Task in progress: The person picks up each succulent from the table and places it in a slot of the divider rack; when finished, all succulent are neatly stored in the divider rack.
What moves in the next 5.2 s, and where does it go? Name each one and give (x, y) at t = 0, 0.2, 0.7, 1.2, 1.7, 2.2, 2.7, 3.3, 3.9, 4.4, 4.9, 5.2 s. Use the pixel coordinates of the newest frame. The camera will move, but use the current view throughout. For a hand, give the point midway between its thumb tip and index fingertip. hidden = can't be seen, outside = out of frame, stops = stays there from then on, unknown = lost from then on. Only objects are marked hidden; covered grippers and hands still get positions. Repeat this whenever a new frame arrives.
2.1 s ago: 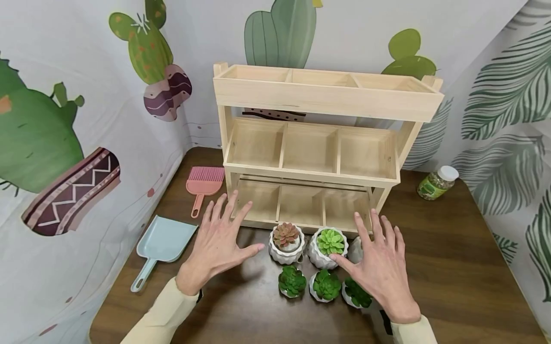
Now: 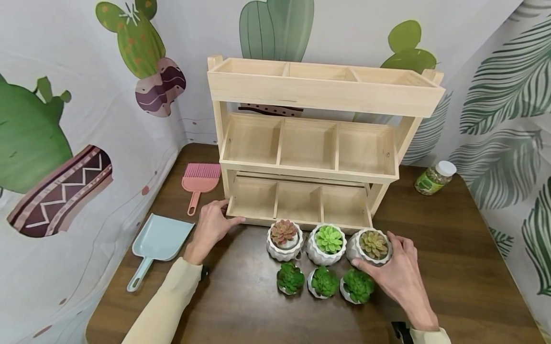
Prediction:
olive succulent in white ribbed pot: (371, 247) (371, 246) (370, 246) (371, 245) (372, 245) (373, 239) (365, 226) (334, 210) (296, 201) (274, 196) (256, 195) (249, 197)
right hand: (375, 248) (374, 247) (373, 246) (375, 246) (376, 246) (377, 240) (371, 227) (343, 210) (306, 201) (283, 198) (264, 196) (256, 199)

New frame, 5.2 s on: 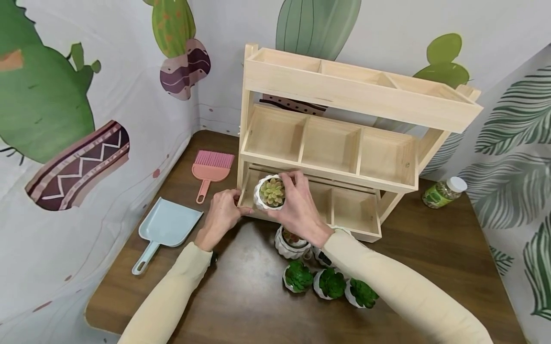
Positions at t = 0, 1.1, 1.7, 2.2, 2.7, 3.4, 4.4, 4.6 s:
olive succulent in white ribbed pot: (270, 193) (260, 190) (261, 188) (261, 188) stops
right hand: (272, 195) (263, 191) (261, 187) (263, 189) (264, 185) (315, 216) (369, 290) (366, 292)

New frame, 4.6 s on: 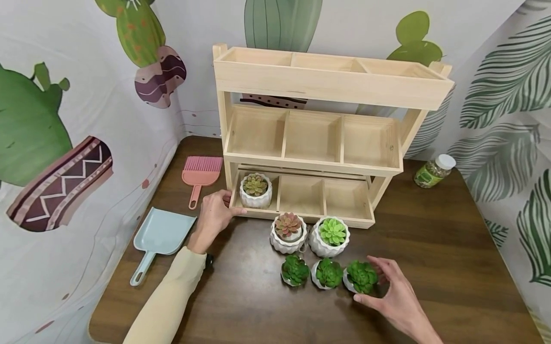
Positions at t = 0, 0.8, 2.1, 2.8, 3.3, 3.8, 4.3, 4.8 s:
dark green succulent in small white pot: (361, 277) (360, 278) (367, 268) (368, 220) (341, 194) (316, 189) (306, 190) (300, 195)
right hand: (361, 279) (356, 280) (361, 270) (363, 222) (339, 198) (316, 192) (309, 191) (300, 198)

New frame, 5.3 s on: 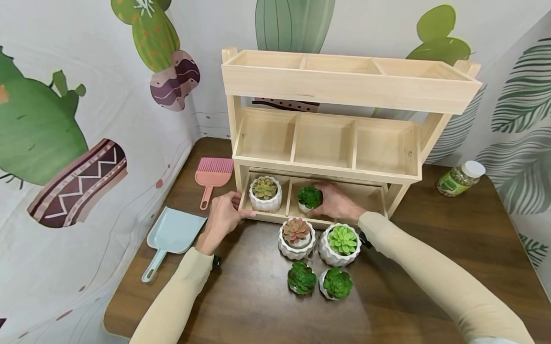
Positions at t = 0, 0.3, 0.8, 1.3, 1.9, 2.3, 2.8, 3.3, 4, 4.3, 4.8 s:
lime green succulent in white ribbed pot: (341, 243) (341, 243) (341, 243) (341, 243) (341, 243) (341, 243) (342, 242) (342, 242) (351, 236) (358, 229) (363, 215)
right hand: (309, 202) (308, 198) (325, 202) (346, 224) (350, 244) (343, 243) (343, 243) (343, 244) (352, 238) (359, 230) (365, 215)

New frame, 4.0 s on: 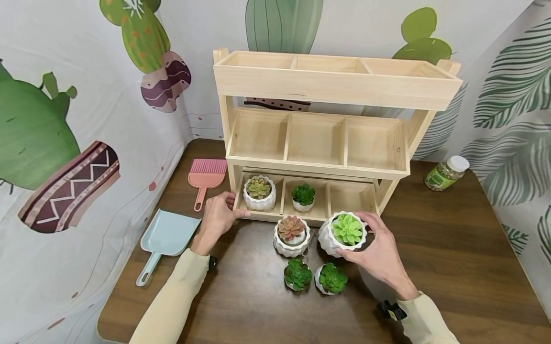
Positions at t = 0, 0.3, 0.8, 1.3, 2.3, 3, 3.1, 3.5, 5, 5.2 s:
lime green succulent in white ribbed pot: (344, 232) (350, 225) (355, 211) (359, 199) (354, 199) stops
right hand: (346, 234) (352, 226) (357, 210) (362, 198) (356, 199) (355, 201) (355, 201) (355, 201) (353, 233) (348, 245)

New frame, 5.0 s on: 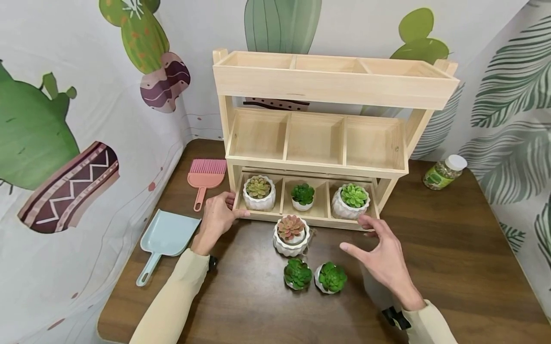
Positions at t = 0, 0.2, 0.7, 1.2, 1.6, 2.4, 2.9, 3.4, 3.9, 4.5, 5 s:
green succulent in small white pot: (331, 277) (331, 277) (331, 277) (331, 277) (331, 277) (331, 277) (331, 277) (332, 271) (336, 244) (316, 203) (300, 176)
right hand: (352, 232) (347, 244) (339, 266) (330, 278) (327, 280) (327, 281) (327, 281) (329, 273) (333, 246) (315, 205) (298, 178)

